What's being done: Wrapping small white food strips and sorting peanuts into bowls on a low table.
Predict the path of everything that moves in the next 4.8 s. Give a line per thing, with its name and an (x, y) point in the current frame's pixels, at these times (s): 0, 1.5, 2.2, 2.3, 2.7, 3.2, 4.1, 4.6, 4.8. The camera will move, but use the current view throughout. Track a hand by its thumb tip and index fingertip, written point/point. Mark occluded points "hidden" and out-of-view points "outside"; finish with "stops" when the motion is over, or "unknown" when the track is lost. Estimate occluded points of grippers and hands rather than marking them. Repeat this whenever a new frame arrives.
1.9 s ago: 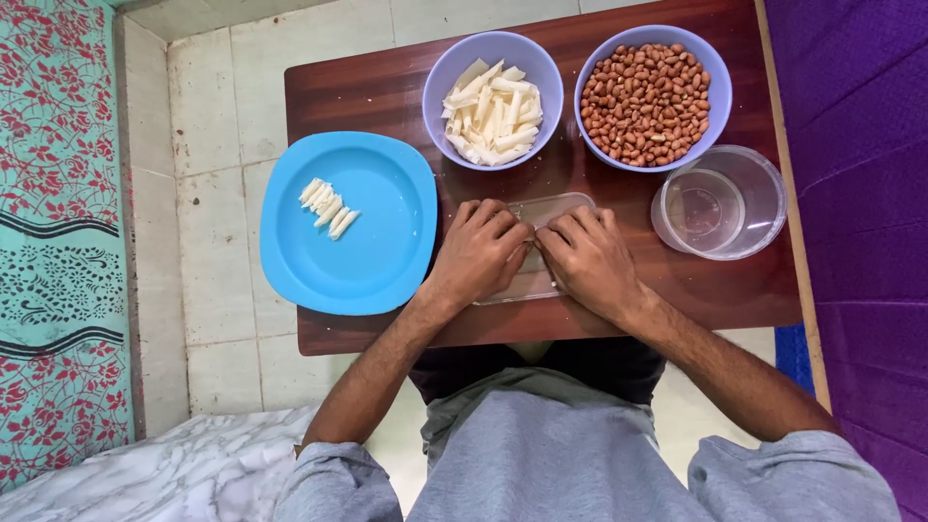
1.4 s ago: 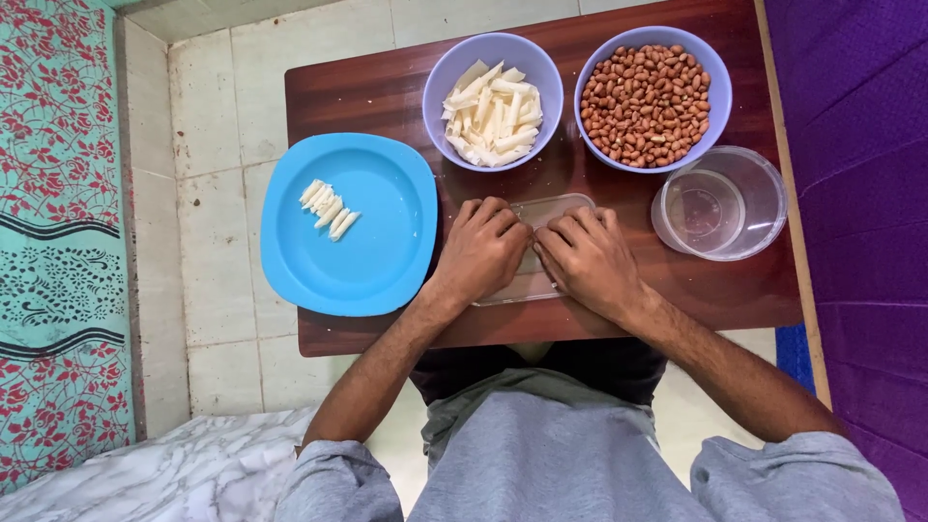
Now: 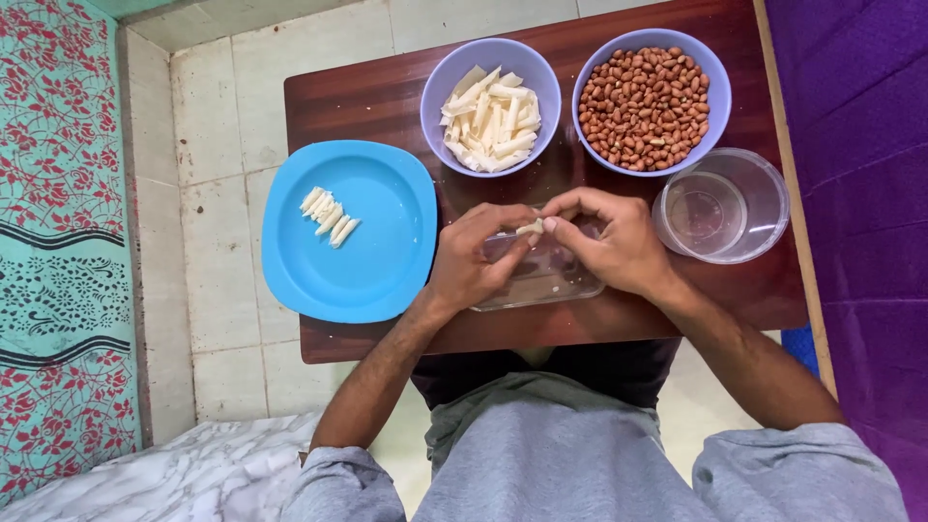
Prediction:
small white rolled food strip: (531, 228) (530, 181) (521, 183) (518, 183) (521, 186) stops
left hand: (535, 235)/(539, 218) (542, 191)/(535, 162) (526, 188)/(532, 173) (521, 188)/(525, 175) (518, 193)/(525, 184) (535, 197)/(537, 184) (536, 197)/(529, 177) stops
right hand: (551, 224)/(540, 217) (552, 178)/(549, 165) (538, 199)/(541, 185) (545, 196)/(552, 192) (541, 202)/(560, 185) (541, 193)/(548, 189) stops

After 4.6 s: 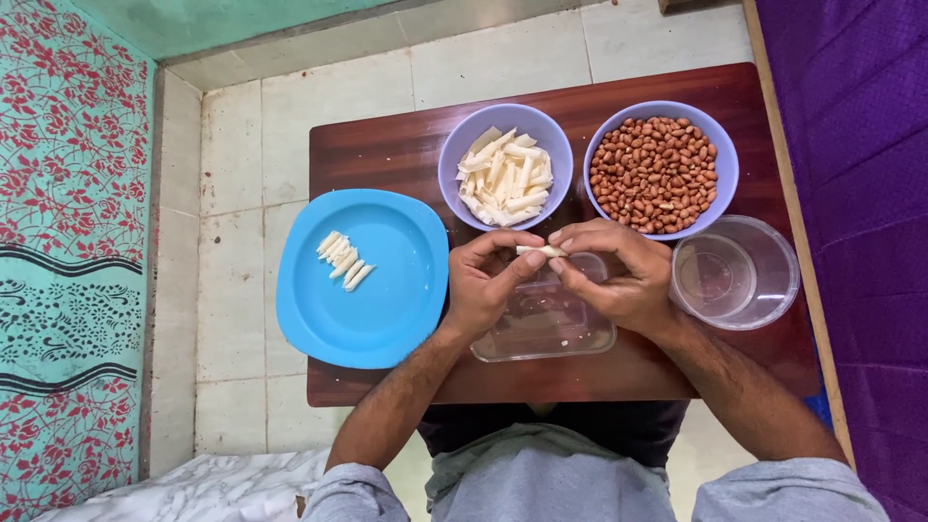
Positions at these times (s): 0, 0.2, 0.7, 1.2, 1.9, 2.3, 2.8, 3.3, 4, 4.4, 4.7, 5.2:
right hand: (549, 255)/(562, 249) (554, 251)/(563, 251) (554, 253)/(566, 250) (554, 255)/(565, 251) (551, 257)/(562, 256) (553, 257)/(562, 261) (554, 257)/(563, 265) (570, 244)/(579, 237) (551, 250)/(555, 244) (558, 242)/(563, 224) (558, 237)/(564, 221) (547, 250)/(542, 232)

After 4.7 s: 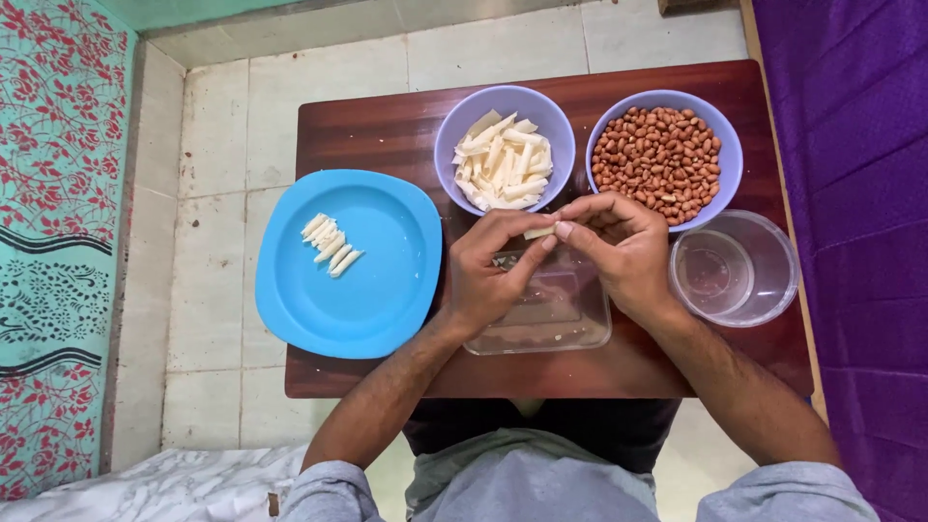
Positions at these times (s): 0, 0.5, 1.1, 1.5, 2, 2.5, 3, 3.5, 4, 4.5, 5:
left hand: (555, 236)/(552, 220) (539, 231)/(537, 210) (549, 235)/(541, 205) (539, 228)/(538, 216) (543, 231)/(540, 210) (543, 232)/(540, 213) (546, 234)/(538, 210) (542, 232)/(534, 207) (553, 240)/(549, 225) stops
right hand: (559, 222)/(565, 207) (547, 235)/(543, 215) (554, 228)/(551, 227) (545, 236)/(543, 225) (550, 227)/(548, 218) (556, 224)/(552, 218) (557, 222)/(552, 214) (579, 209)/(571, 204) (711, 277)/(719, 243) (775, 249)/(743, 260) (725, 264)/(735, 300)

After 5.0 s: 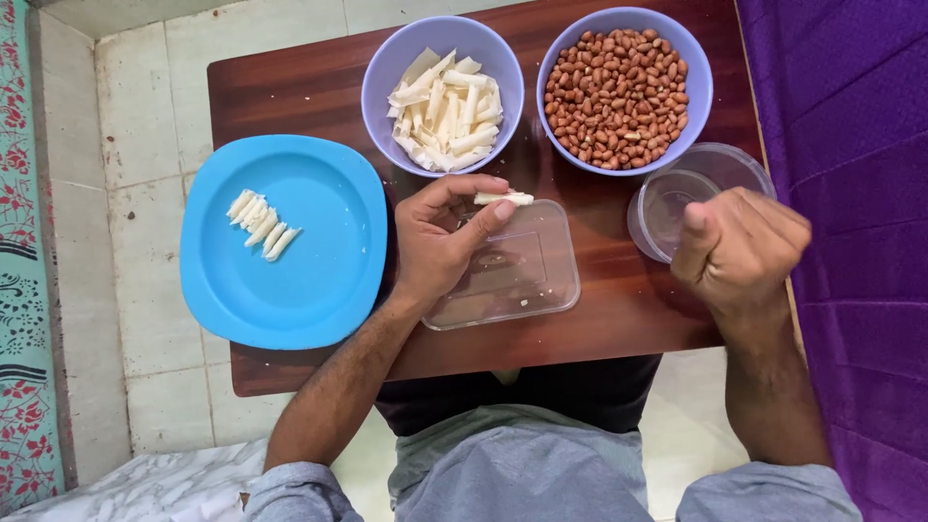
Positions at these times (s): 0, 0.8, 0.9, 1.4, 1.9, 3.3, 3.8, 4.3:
small white rolled food strip: (503, 199) (482, 190) (474, 186) (488, 195) (496, 203) (503, 204) stops
left hand: (509, 205)/(502, 186) (490, 197)/(459, 130) (488, 196)/(457, 131) (495, 205)/(478, 151) (504, 213)/(496, 199) (519, 217)/(508, 189) stops
right hand: (700, 208)/(711, 248) (480, 210)/(495, 154) (489, 199)/(482, 171) (517, 202)/(523, 198) (514, 205)/(516, 187) (513, 206)/(514, 195) (514, 204)/(509, 199) (514, 209)/(522, 198)

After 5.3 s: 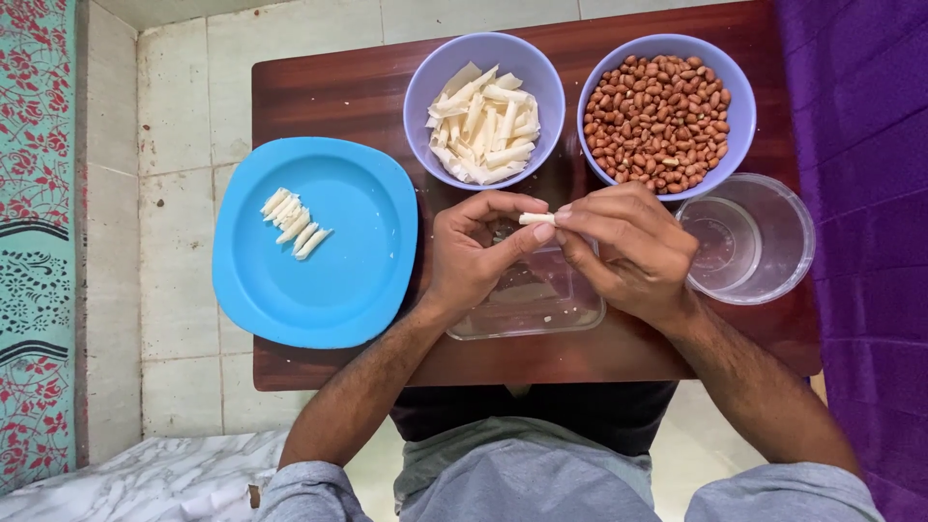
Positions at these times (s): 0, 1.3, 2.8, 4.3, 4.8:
left hand: (554, 231)/(544, 203) (542, 216)/(540, 202) (557, 228)/(556, 212) stops
right hand: (555, 226)/(561, 220) (566, 218)/(573, 204) (565, 223)/(574, 169) (571, 219)/(568, 197) (577, 207)/(575, 190)

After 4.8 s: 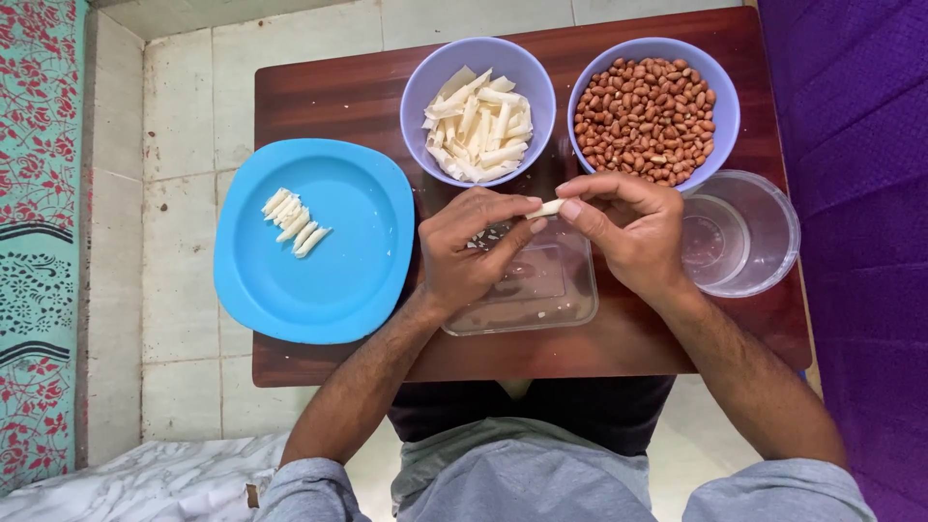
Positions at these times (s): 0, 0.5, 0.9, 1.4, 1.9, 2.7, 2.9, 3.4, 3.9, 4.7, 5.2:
small white rolled food strip: (547, 209) (549, 205) (482, 254) (353, 298) (327, 266) (326, 249) (320, 250) hidden hidden hidden hidden
left hand: (543, 216)/(540, 203) (536, 221)/(534, 205) (467, 271)/(465, 251) (344, 316)/(336, 311) (317, 279)/(314, 273) (315, 268)/(310, 262) (312, 271)/(306, 264) (415, 191)/(405, 193) (487, 119)/(491, 110) (477, 124)/(480, 114) (491, 102)/(496, 86)
right hand: (567, 201)/(565, 185) (564, 210)/(565, 181) (505, 250)/(502, 226) (373, 300)/(360, 287) (344, 258)/(333, 255) (347, 242)/(336, 235) (348, 245)/(337, 238) (501, 119)/(498, 115) (533, 99)/(523, 98) (532, 122)/(521, 117) (517, 111)/(490, 62)

